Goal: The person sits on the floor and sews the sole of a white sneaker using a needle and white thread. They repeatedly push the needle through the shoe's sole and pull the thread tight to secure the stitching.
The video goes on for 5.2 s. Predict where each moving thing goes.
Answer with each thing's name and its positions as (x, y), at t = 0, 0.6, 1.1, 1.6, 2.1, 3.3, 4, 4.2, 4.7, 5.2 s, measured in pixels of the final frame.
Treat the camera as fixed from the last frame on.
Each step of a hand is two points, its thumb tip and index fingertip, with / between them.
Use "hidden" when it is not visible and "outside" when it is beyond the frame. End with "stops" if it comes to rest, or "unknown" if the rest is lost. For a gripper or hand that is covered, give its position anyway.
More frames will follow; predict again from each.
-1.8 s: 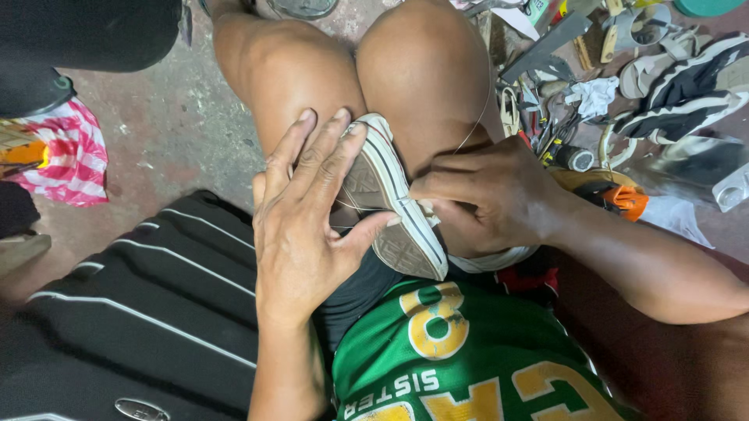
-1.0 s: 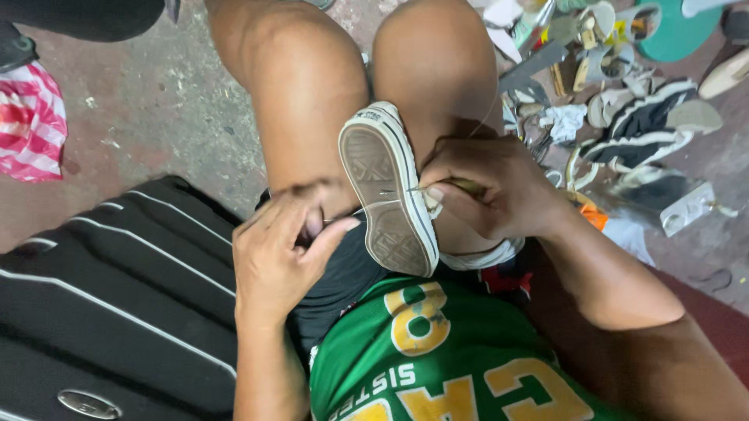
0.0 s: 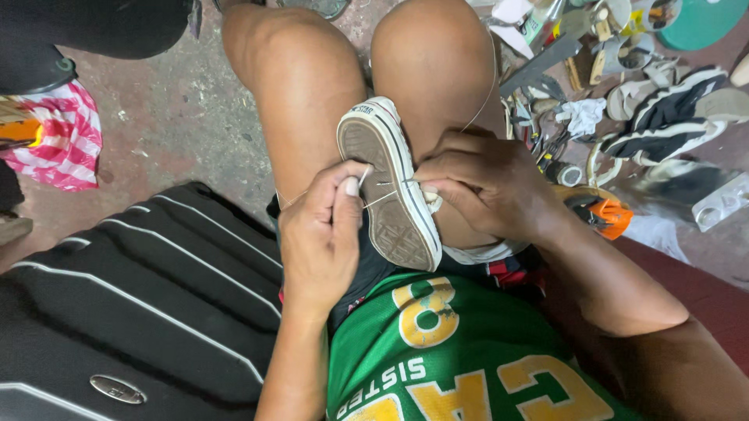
white sneaker: (391, 187) (392, 181) (391, 186) (399, 179) (411, 176) (408, 175) (396, 185) (394, 188) (384, 180) (389, 182)
sewing awl with yellow handle: (445, 182) (419, 179) (437, 181) (496, 166) hidden hidden (462, 185) (438, 191) (425, 186) (429, 191)
white thread: (372, 201) (383, 196) (397, 192) (430, 179) (448, 152) (444, 144) (433, 184) (379, 199) (376, 194) (342, 175)
left hand: (351, 188)/(359, 173) (372, 193)/(355, 171) (397, 193)/(368, 174) (422, 196)/(373, 145) (431, 188)/(429, 174) (444, 211)/(407, 101) (366, 223)/(344, 164) (352, 211)/(343, 215) (387, 211)/(342, 212) (306, 179)/(257, 142)
right hand: (425, 184)/(421, 175) (431, 187)/(431, 179) (416, 198)/(465, 180) (471, 179)/(521, 169) (446, 214)/(459, 178) (681, 35)/(705, 33) (433, 221)/(431, 158) (398, 222)/(406, 161) (394, 206)/(389, 157) (396, 213)/(402, 139)

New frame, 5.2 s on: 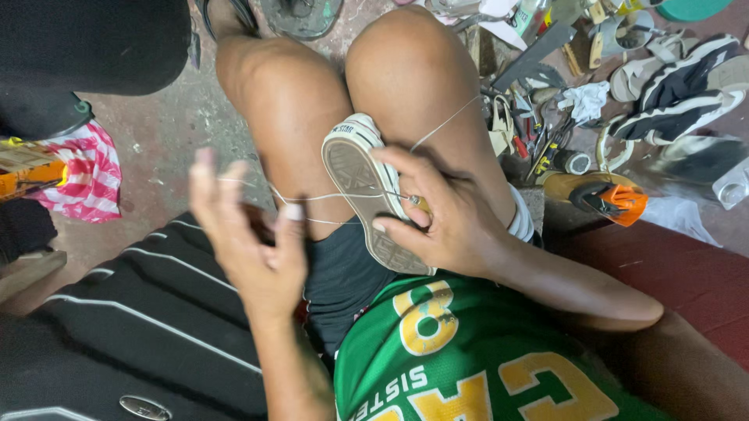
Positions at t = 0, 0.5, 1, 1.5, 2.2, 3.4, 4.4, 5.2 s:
white sneaker: (377, 196) (382, 194) (379, 195) (383, 198) (392, 187) (400, 191) (391, 206) (382, 215)
sewing awl with yellow handle: (415, 202) (403, 190) (424, 198) (442, 149) (460, 184) (414, 190) (437, 184) (431, 197)
white thread: (328, 196) (359, 200) (354, 209) (425, 215) (409, 179) (421, 164) (363, 205) (355, 222)
left hand: (292, 204)/(241, 174) (357, 196)/(332, 228) (290, 215)/(308, 222) (386, 216)/(345, 221) (371, 217)/(278, 137) (396, 210)/(375, 120) (397, 215)/(346, 136) (391, 238)/(343, 152)
right hand: (385, 226)/(383, 154) (385, 243)/(390, 146) (409, 224)/(421, 187) (430, 162)/(434, 185) (468, 184)/(442, 172) (430, 202)/(408, 184) (402, 194)/(413, 185) (400, 204)/(421, 197)

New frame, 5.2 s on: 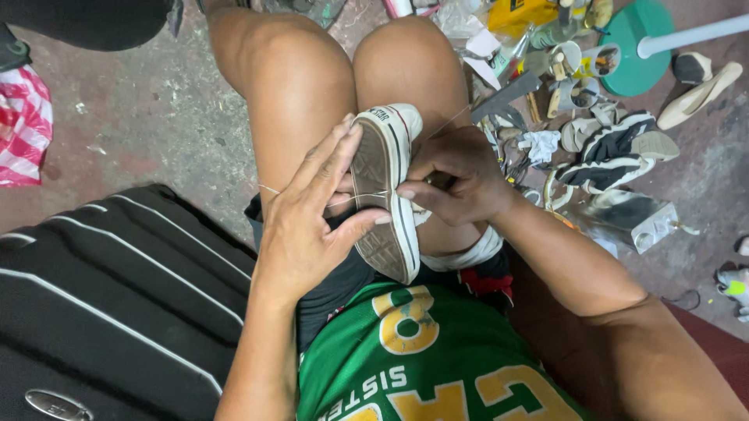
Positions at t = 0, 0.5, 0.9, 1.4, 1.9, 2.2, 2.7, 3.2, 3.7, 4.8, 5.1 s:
white sneaker: (386, 193) (376, 178) (380, 176) (389, 177) (387, 172) (388, 171) (394, 166) (415, 141) (429, 152) (420, 151) (401, 165)
sewing awl with yellow handle: (431, 185) (432, 172) (415, 170) (411, 170) (407, 165) (410, 163) (478, 152) (511, 169) (463, 163) (489, 157) (497, 155)
white thread: (357, 196) (335, 195) (342, 189) (377, 174) (378, 173) (382, 171) (409, 162) (450, 156) (430, 155) (429, 139) (431, 158)
left hand: (390, 218)/(357, 122) (328, 210)/(312, 205) (264, 183)/(282, 191) (359, 175)/(367, 163) (363, 188)/(359, 178) (364, 188)/(355, 160) (414, 182)/(365, 144) (455, 189)/(452, 152) (389, 163)/(387, 107) (451, 197)/(417, 80) (369, 201)/(341, 123)
right hand: (399, 188)/(421, 184) (414, 181)/(410, 171) (417, 174)/(410, 162) (424, 179)/(416, 166) (428, 176)/(424, 163) (406, 177)/(437, 164) (453, 156)/(500, 165) (476, 171)/(531, 166) (437, 174)/(438, 155) (461, 187)/(443, 152) (496, 165)/(473, 122)

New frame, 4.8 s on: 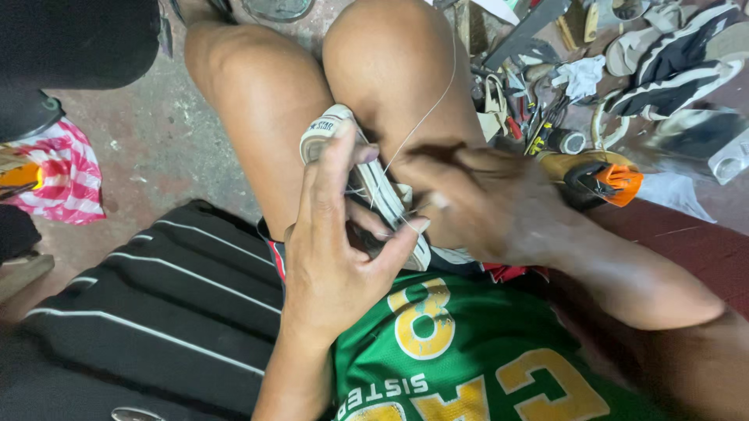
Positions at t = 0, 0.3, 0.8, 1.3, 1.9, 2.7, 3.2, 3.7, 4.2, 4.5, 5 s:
sewing awl with yellow handle: (457, 171) (464, 170) (417, 187) (398, 194) (398, 187) (380, 164) (378, 166) (485, 150) (433, 134) (538, 127) (401, 193)
white thread: (396, 158) (394, 182) (357, 189) (354, 192) (304, 173) (337, 208) (323, 188) (424, 161) (399, 188) (399, 182) (399, 168)
left hand: (418, 223)/(341, 124) (341, 234)/(292, 167) (332, 209)/(321, 209) (346, 203)/(320, 193) (253, 214)/(190, 188) (353, 202)/(310, 228) (291, 186)/(286, 220) (359, 198)/(324, 195) (352, 208)/(309, 219) (228, 166)/(146, 141) (371, 210)/(335, 127)
right hand: (450, 192)/(425, 158) (462, 181)/(434, 136) (374, 232)/(370, 159) (360, 215)/(345, 161) (358, 210)/(350, 139) (358, 228)/(356, 122) (362, 226)/(359, 133) (461, 146)/(461, 173) (414, 140)/(426, 170) (537, 105)/(525, 114) (418, 204)/(387, 183)

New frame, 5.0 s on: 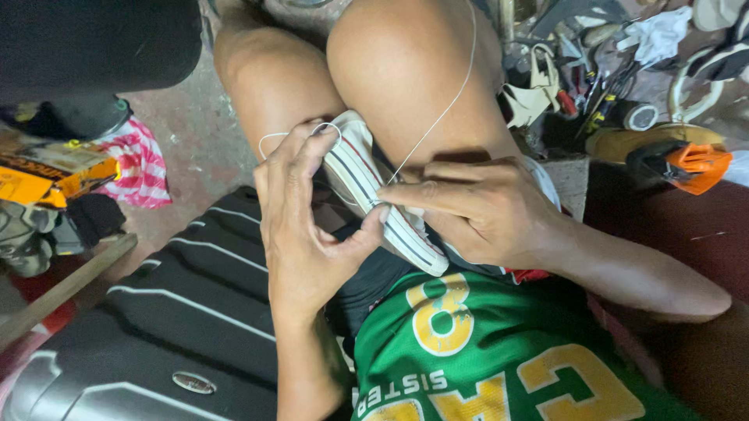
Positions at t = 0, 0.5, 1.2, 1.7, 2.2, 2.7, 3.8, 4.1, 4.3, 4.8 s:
sewing awl with yellow handle: (404, 194) (397, 195) (390, 186) (430, 171) (413, 171) (432, 161) (407, 175) (395, 175) (391, 178) (424, 162)
white thread: (401, 167) (399, 169) (409, 161) (343, 197) (333, 196) (334, 204) (364, 200) (369, 192) (373, 193) (383, 181)
left hand: (379, 211)/(327, 134) (388, 211)/(328, 141) (373, 209)/(329, 132) (376, 207)/(329, 126) (370, 206)/(314, 130) (294, 227)/(284, 227) (339, 195)/(349, 187) (362, 194)/(355, 187) (362, 190)/(341, 185) (386, 201)/(338, 193)
right hand: (424, 203)/(387, 185) (422, 207)/(382, 188) (428, 204)/(397, 183) (400, 178)/(415, 170) (383, 185)/(394, 171) (407, 179)/(402, 173) (411, 182)/(400, 170) (407, 180)/(396, 169) (411, 178)/(411, 171) (401, 192)/(442, 157)

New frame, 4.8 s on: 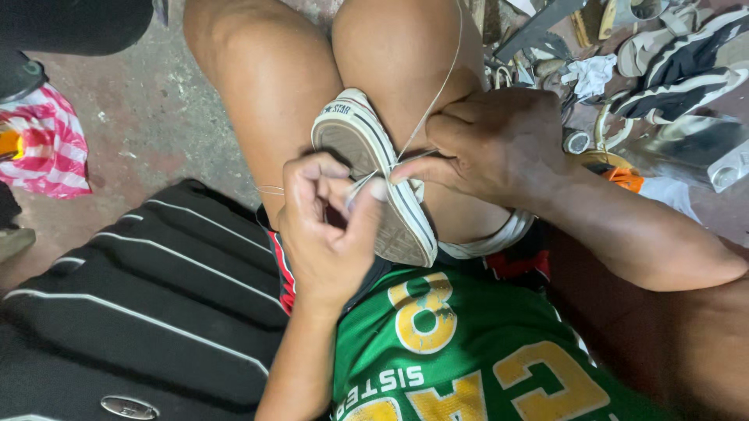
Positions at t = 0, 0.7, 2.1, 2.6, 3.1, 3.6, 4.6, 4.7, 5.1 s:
white sneaker: (377, 179) (384, 166) (393, 164) (384, 169) (372, 183) (361, 183) (364, 177) (367, 181) (373, 179)
sewing awl with yellow handle: (427, 153) (493, 157) hidden hidden (461, 166) (403, 169) (440, 178) (462, 185) (385, 152)
white thread: (386, 167) (426, 149) (394, 159) (418, 98) (403, 168) (349, 175) (350, 170) (343, 184) (349, 172)
left hand: (388, 188)/(341, 174) (436, 185)/(416, 145) (434, 192)/(371, 96) (429, 203)/(347, 91) (346, 222)/(311, 155) (336, 194)/(299, 178) (333, 204)/(274, 150) (357, 192)/(305, 154) (337, 168)/(319, 205)
right hand: (400, 182)/(445, 150) (457, 162)/(509, 149) (424, 158)/(431, 154) (574, 131)/(564, 114) (445, 196)/(418, 136) (361, 201)/(355, 144) (419, 227)/(422, 112) (435, 236)/(430, 125) (362, 203)/(352, 108)

